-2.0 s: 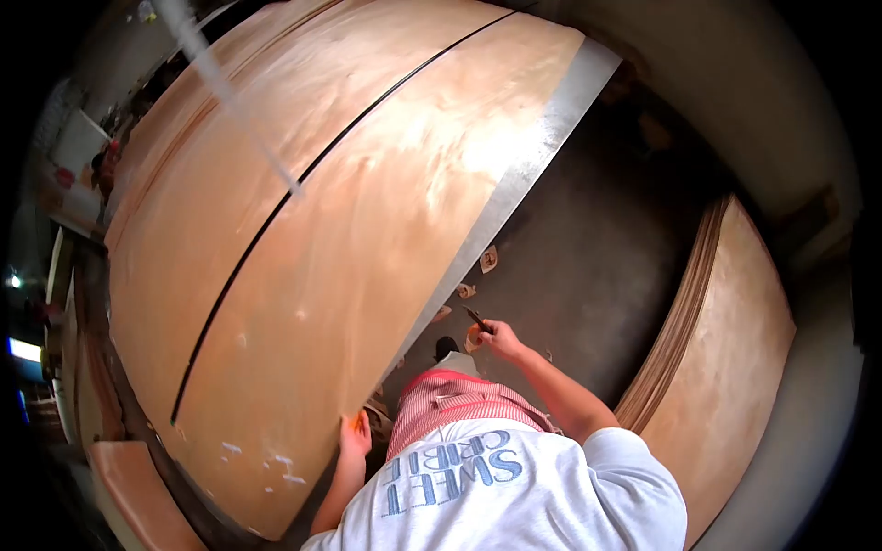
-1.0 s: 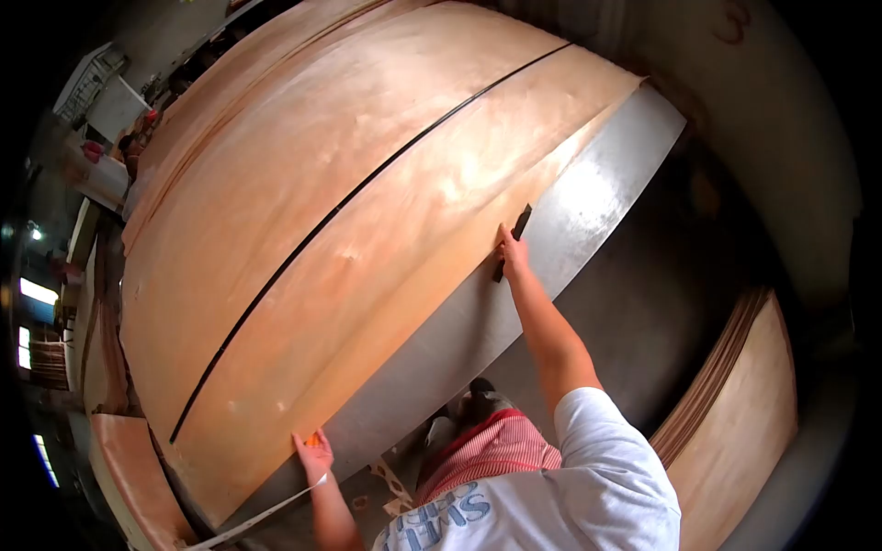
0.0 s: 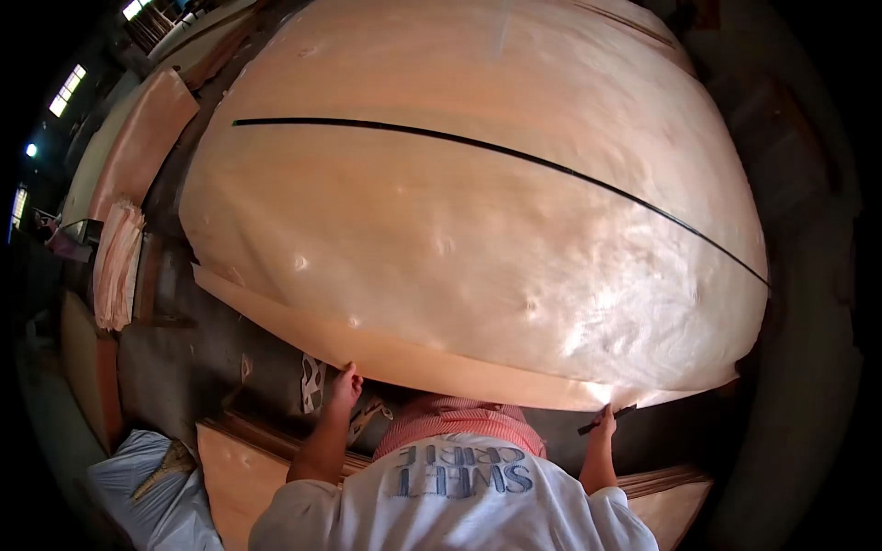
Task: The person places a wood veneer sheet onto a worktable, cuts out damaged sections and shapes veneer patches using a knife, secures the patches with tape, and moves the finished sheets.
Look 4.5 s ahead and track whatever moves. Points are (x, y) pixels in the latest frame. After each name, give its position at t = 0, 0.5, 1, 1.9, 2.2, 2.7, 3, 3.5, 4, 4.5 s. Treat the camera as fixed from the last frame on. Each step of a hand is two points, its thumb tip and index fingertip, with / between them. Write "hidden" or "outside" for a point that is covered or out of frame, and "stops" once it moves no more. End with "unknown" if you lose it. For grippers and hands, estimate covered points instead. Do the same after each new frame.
black utility knife: (606, 419) (587, 349) (545, 237) (550, 221) (490, 180) (484, 211) (487, 213) (389, 268) (291, 274) (210, 259)
large wood veneer sheet: (462, 234) (482, 215) (455, 189) (403, 173) (400, 176) (378, 148) (308, 153) stops
long black metal strip: (496, 149) (496, 149) (452, 195) (387, 159) (390, 145) (393, 114) (321, 82) stops
left hand: (351, 363)/(357, 368) (431, 209)/(442, 223) (430, 173)/(441, 182) (365, 143)/(381, 150) (374, 130)/(385, 138) (382, 108)/(390, 116) (359, 135)/(367, 140) (256, 306)/(267, 308) (212, 314)/(220, 316) (158, 320)/(166, 323)
right hand: (610, 403)/(606, 408) (580, 346)/(579, 342) (548, 238)/(536, 220) (549, 231)/(551, 208) (483, 190)/(493, 191) (477, 217)/(490, 216) (481, 216)/(495, 201) (385, 271)/(385, 270) (287, 280)/(291, 274) (208, 261)/(210, 261)

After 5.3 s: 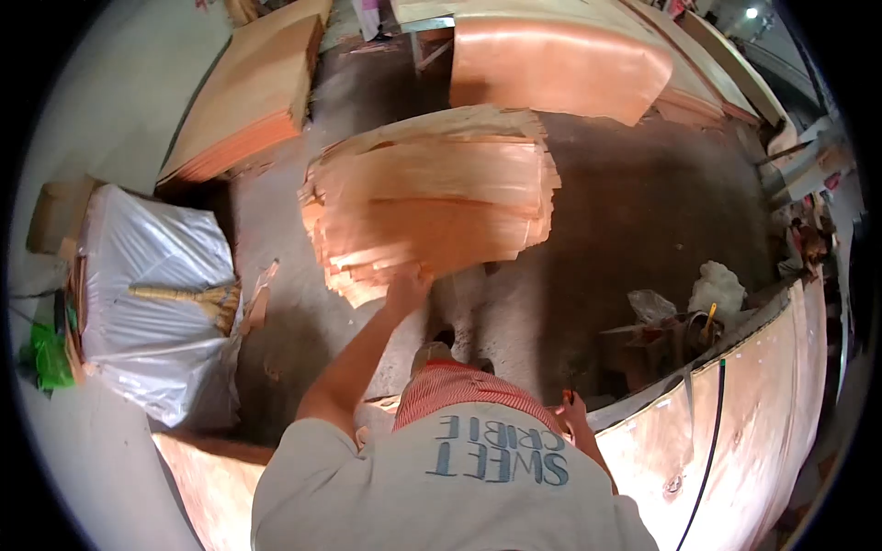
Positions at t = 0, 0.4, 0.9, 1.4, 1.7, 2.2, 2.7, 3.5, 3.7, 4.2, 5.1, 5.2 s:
black utility knife: (566, 402) (550, 415) (533, 424) (519, 497) (504, 521) outside (648, 536) (686, 502) (669, 501) (664, 471) (693, 475) (693, 474)
rectangular veneer strip: hidden (434, 138) (474, 144) (652, 384) (686, 431) (721, 498) (714, 510) (716, 492) (726, 491) (722, 481) stops
left hand: (430, 276)/(422, 270) (431, 193)/(433, 174) (444, 172)/(437, 172) (570, 317)/(570, 313) (626, 329)/(627, 319) (669, 474)/(677, 474) (663, 482)/(676, 472) (685, 465)/(692, 460) (682, 468)/(693, 460) (680, 464)/(689, 457) (680, 471)/(690, 456) (680, 471)/(691, 456)
right hand: (563, 395)/(564, 393) (540, 415)/(540, 413) (528, 422)/(528, 419) (513, 497)/(512, 494) (508, 519)/(505, 517) outside (650, 532)/(652, 528) (684, 501)/(684, 501) (669, 501)/(670, 498) (656, 486)/(657, 479) (692, 480)/(692, 470) (692, 478)/(690, 469)

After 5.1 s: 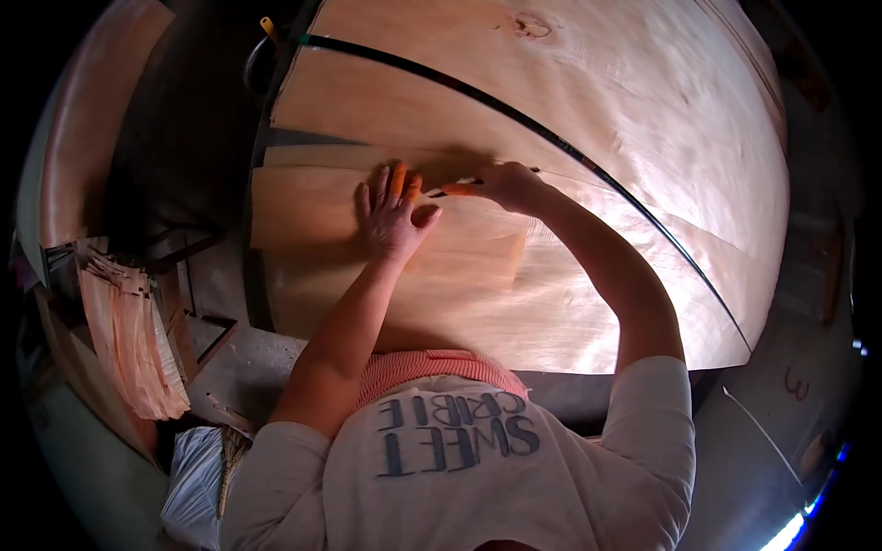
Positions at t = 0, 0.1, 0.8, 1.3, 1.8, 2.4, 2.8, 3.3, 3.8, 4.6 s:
black utility knife: (475, 182) (473, 180) (527, 262) (528, 194) (499, 228) (505, 219) (512, 225) (511, 224) (661, 372) (732, 454)
rectangular veneer strip: (390, 218) (388, 218) (394, 221) (393, 226) (379, 229) (386, 266) (530, 109) (573, 88) stops
small veneer patch: hidden hidden hidden hidden (470, 226) (475, 221) (477, 213) (484, 223) (499, 227) (503, 237)
long white perforated tape: (762, 431) (762, 431) (762, 431) (762, 431) (762, 431) (762, 431) (762, 431) (762, 431) (762, 431) (764, 465)
left hand: (434, 209)/(417, 178) (435, 208)/(415, 178) (454, 221)/(463, 199) (456, 220)/(465, 201) (437, 230)/(445, 217) (321, 252)/(329, 246) (467, 79)/(460, 73) (472, 238)/(480, 219) (482, 268)/(496, 236) (495, 277)/(513, 245)
right hand: (491, 184)/(448, 187) (486, 182)/(445, 190) (528, 280)/(529, 281) (529, 206)/(534, 194) (497, 235)/(498, 219) (504, 233)/(504, 218) (510, 234)/(507, 222) (507, 232)/(507, 219) (668, 363)/(675, 355) (742, 446)/(744, 437)

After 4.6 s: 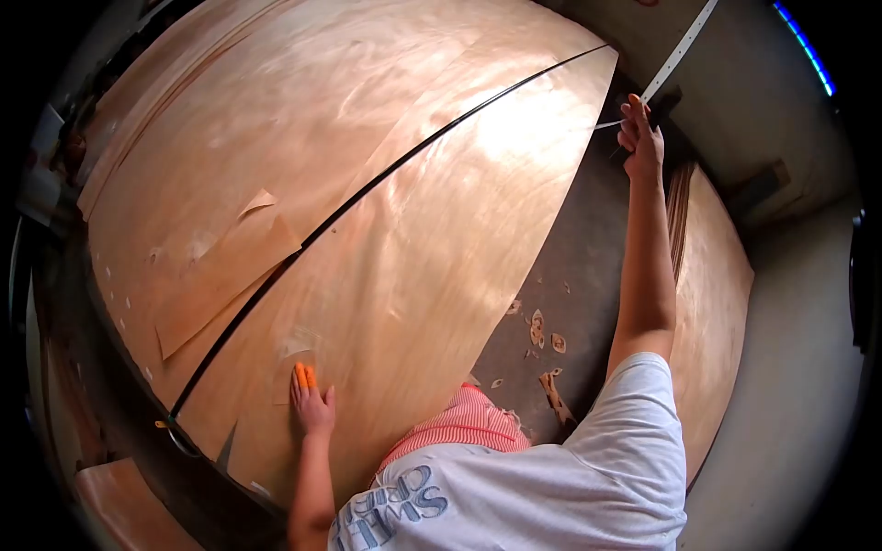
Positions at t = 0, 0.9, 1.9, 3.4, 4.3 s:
black utility knife: (650, 121) (661, 152) (651, 144) (348, 349) (317, 337)
long white perforated tape: (671, 62) (717, 106) (630, 118) (331, 202) (331, 202)
right hand: (638, 104)/(628, 97) (665, 126)/(646, 108) (639, 120)/(628, 115) (343, 362)/(333, 352) (323, 349)/(331, 338)

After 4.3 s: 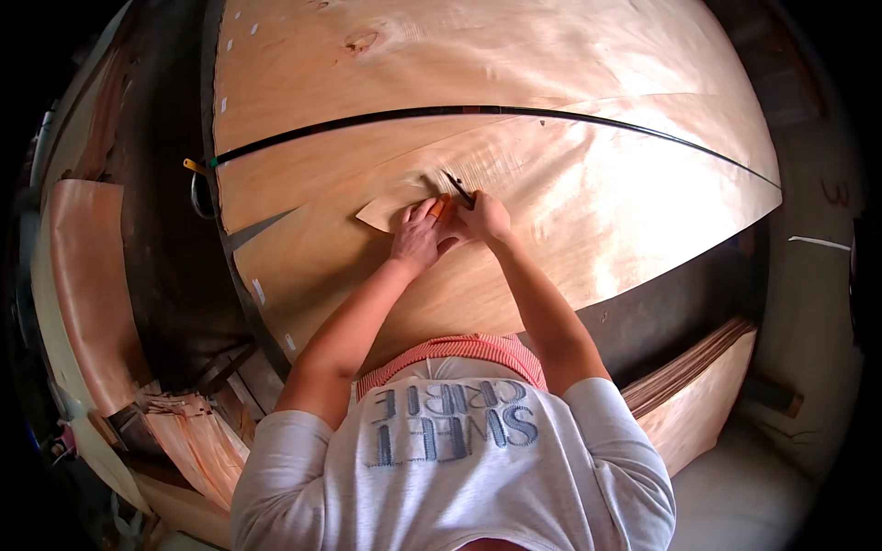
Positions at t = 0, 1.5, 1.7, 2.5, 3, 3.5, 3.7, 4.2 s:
black utility knife: (463, 194) (387, 204) (375, 202) (377, 203) (413, 189) (430, 192) (432, 223) (486, 286)
small veneer patch: (402, 207) (375, 226) (376, 226) (377, 227) (396, 213) stops
short white tape piece: hidden (369, 211) (363, 217) (380, 204) hidden hidden hidden (418, 235)
left hand: (455, 238)/(452, 204) (371, 249)/(359, 226) (370, 249)/(357, 231) (385, 251)/(357, 220) (384, 218)/(384, 195) (388, 215)/(388, 195) (413, 258)/(409, 227) (420, 282)/(415, 249)
right hand: (461, 208)/(474, 205) (374, 219)/(379, 220) (370, 222)/(377, 224) (389, 209)/(395, 206) (395, 195)/(409, 200) (419, 206)/(429, 213) (416, 229)/(421, 235) (472, 277)/(468, 278)

